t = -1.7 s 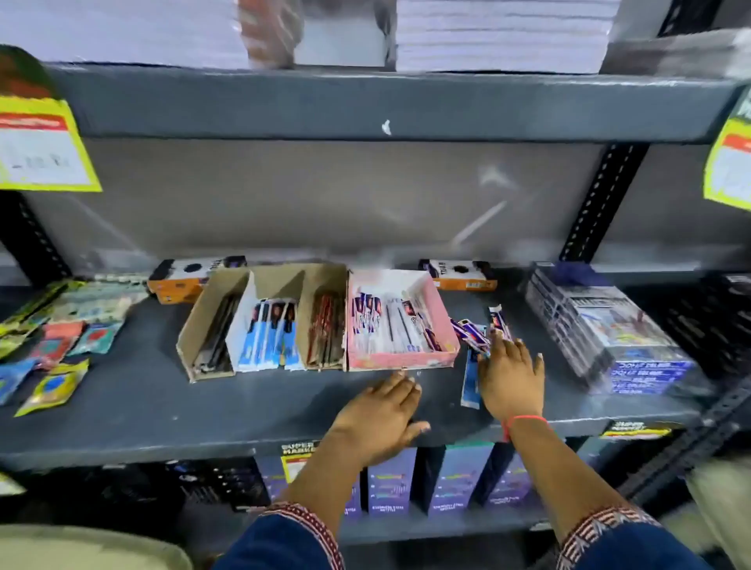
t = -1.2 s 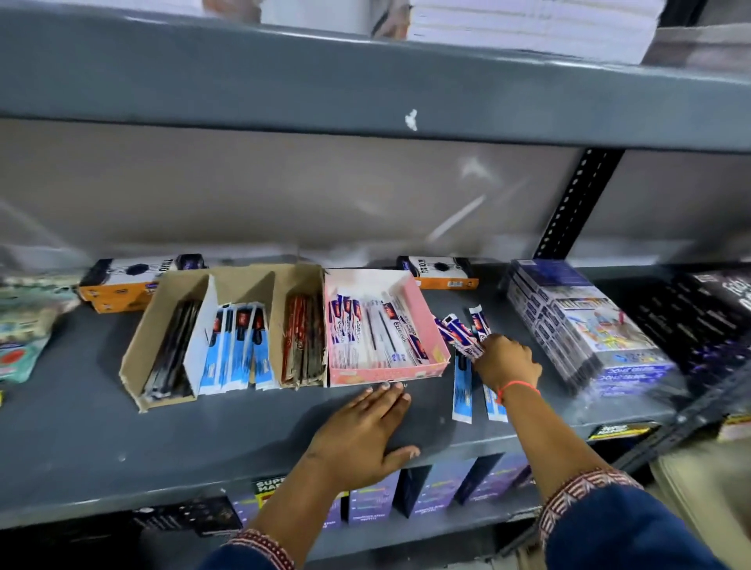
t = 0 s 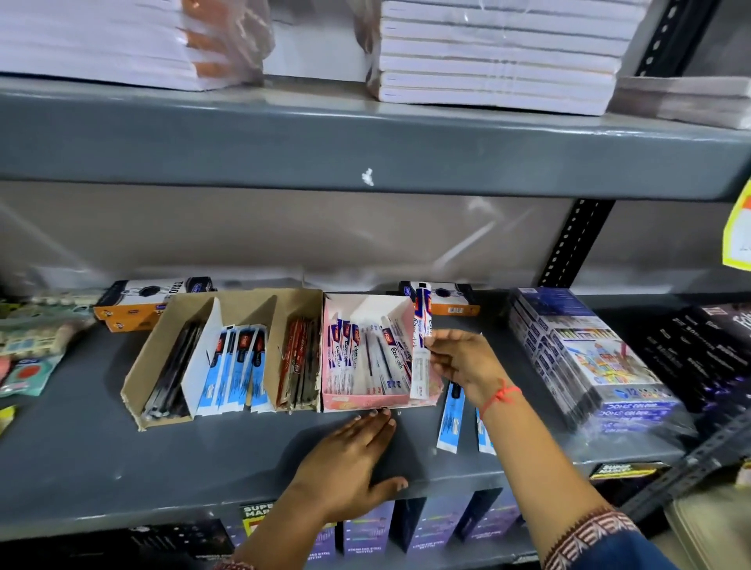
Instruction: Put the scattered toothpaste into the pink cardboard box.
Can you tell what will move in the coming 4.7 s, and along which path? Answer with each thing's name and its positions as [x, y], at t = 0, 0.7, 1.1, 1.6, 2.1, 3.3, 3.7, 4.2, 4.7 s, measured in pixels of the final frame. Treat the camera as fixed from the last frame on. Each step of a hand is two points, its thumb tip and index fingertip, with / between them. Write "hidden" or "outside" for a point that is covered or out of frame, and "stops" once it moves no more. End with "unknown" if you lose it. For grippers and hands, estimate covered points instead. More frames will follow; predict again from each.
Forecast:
white and purple toothpaste packet: [420, 343] [347, 352] [350, 355] hidden hidden hidden hidden hidden hidden
white and purple toothpaste packet: [458, 378] [458, 378] [458, 378] [463, 374] [472, 380] [379, 344] [346, 346] hidden hidden
white and purple toothpaste packet: [484, 368] [484, 368] [484, 368] [484, 368] [484, 368] [484, 368] [484, 368] [484, 368] [494, 383]
left hand: [406, 482]/[398, 406] [404, 476]/[397, 406] [412, 472]/[395, 416] [409, 472]/[401, 406] [415, 484]/[406, 405] [410, 485]/[397, 411] [407, 470]/[392, 409] [409, 464]/[391, 434] [412, 464]/[389, 446]
right hand: [431, 350]/[424, 344] [352, 354]/[350, 348] [386, 339]/[378, 341] [486, 379]/[486, 380] [475, 384]/[475, 395] [383, 354]/[388, 342] [351, 367]/[349, 362] [407, 346]/[395, 347] [503, 400]/[503, 396]

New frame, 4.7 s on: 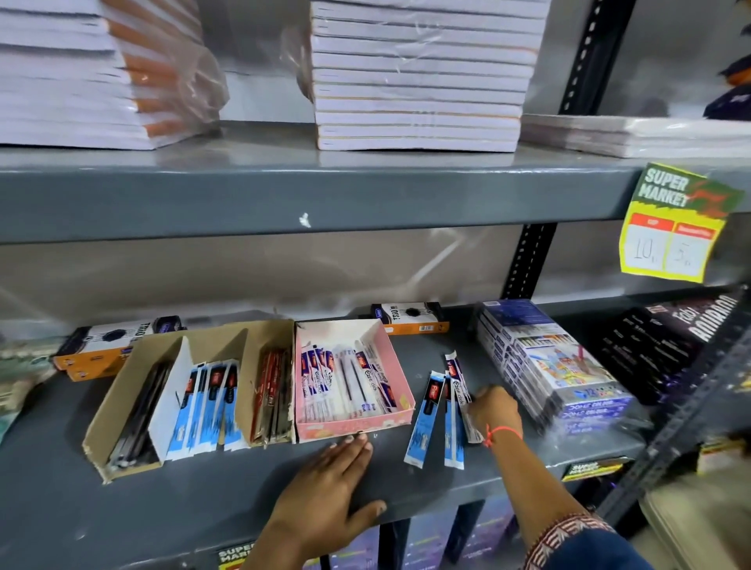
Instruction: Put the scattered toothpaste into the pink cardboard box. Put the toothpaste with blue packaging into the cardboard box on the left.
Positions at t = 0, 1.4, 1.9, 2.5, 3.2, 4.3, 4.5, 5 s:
white and purple toothpaste packet: [461, 396] [320, 377] [333, 382] hidden hidden hidden hidden hidden
blue toothpaste packet: [425, 418] [425, 418] [425, 418] [423, 420] [439, 378] [277, 363] [217, 372] [177, 400]
left hand: [388, 486]/[367, 470] [384, 481]/[370, 466] [383, 500]/[371, 435] [381, 506]/[376, 424] [382, 504]/[375, 428] [272, 500]/[276, 444] [208, 480]/[216, 504] [203, 509]/[200, 492]
right hand: [475, 412]/[475, 408] [327, 394]/[331, 386] [351, 380]/[340, 387] [427, 410]/[444, 404] [435, 382]/[440, 380] [302, 377]/[283, 368] [237, 380]/[228, 363] [192, 381]/[196, 388]

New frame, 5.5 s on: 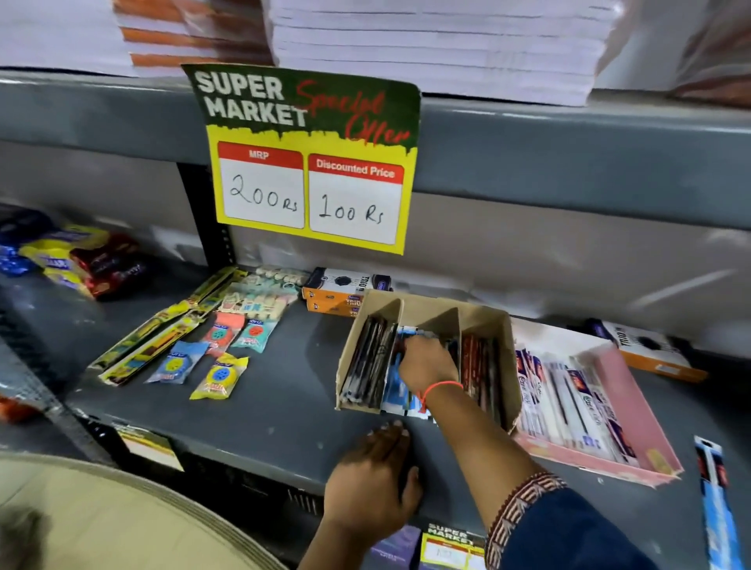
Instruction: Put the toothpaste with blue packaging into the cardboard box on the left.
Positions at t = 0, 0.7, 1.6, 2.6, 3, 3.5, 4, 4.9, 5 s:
blue toothpaste packet: [718, 503] [718, 503] [693, 499] [687, 486] [678, 482] [680, 442] [661, 413] [483, 370] [458, 367]
left hand: [415, 473]/[407, 453] [520, 513]/[486, 486] [532, 514]/[497, 484] [530, 515]/[497, 482] [531, 514]/[500, 480] [531, 514]/[505, 475] [532, 513]/[500, 482] [408, 445]/[381, 450] [394, 443]/[370, 442]
right hand: [418, 356]/[413, 355] [691, 443]/[689, 425] [702, 485]/[710, 474] [702, 473]/[702, 456] [690, 478]/[696, 467] [695, 471]/[708, 475] [655, 435]/[682, 411] [491, 386]/[482, 360] [466, 375]/[448, 360]

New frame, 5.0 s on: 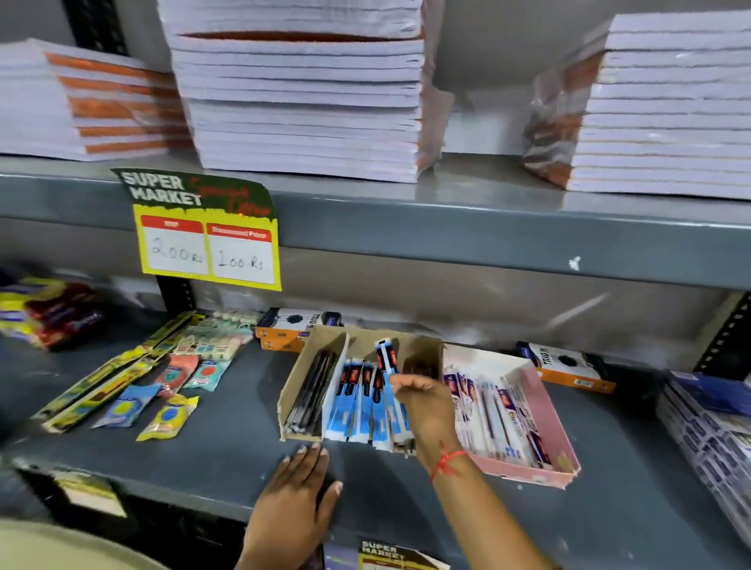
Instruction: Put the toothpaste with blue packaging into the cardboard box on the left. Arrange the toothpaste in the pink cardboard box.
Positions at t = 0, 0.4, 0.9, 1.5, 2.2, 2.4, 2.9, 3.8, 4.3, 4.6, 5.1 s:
blue toothpaste packet: [393, 391] [356, 389] [366, 392] [363, 392] [364, 401] stops
white and purple toothpaste packet: [514, 421] [514, 421] [514, 421] [514, 421] [511, 410] [510, 405] [514, 395] [508, 372] [479, 406] [482, 409] [475, 415]
left hand: [334, 468]/[317, 472] [330, 466]/[323, 463] [333, 492]/[327, 467] [333, 488]/[323, 469] [415, 512]/[402, 489] [416, 512]/[405, 486] [417, 502]/[402, 485] [417, 489]/[402, 487] [418, 505]/[404, 483] [418, 510]/[407, 483] [418, 513]/[405, 486]
right hand: [397, 398]/[380, 385] [363, 388]/[347, 378] [368, 396]/[360, 400] [376, 378]/[360, 361] [489, 434]/[498, 426] [499, 429]/[503, 414] [522, 409]/[521, 412] [544, 361]/[540, 371] [497, 424]/[495, 429] [500, 425]/[496, 430] [516, 423]/[512, 402]

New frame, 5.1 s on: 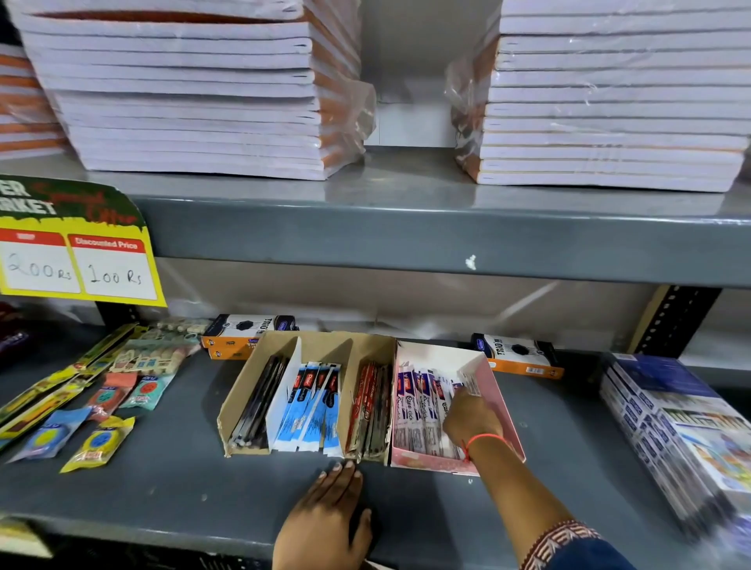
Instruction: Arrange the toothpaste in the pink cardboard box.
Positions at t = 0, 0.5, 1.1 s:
left hand: [367, 518]/[357, 491] [365, 521]/[356, 495] [364, 525]/[356, 508]
right hand: [466, 416]/[464, 396] [474, 408]/[464, 411] [462, 414]/[468, 398]

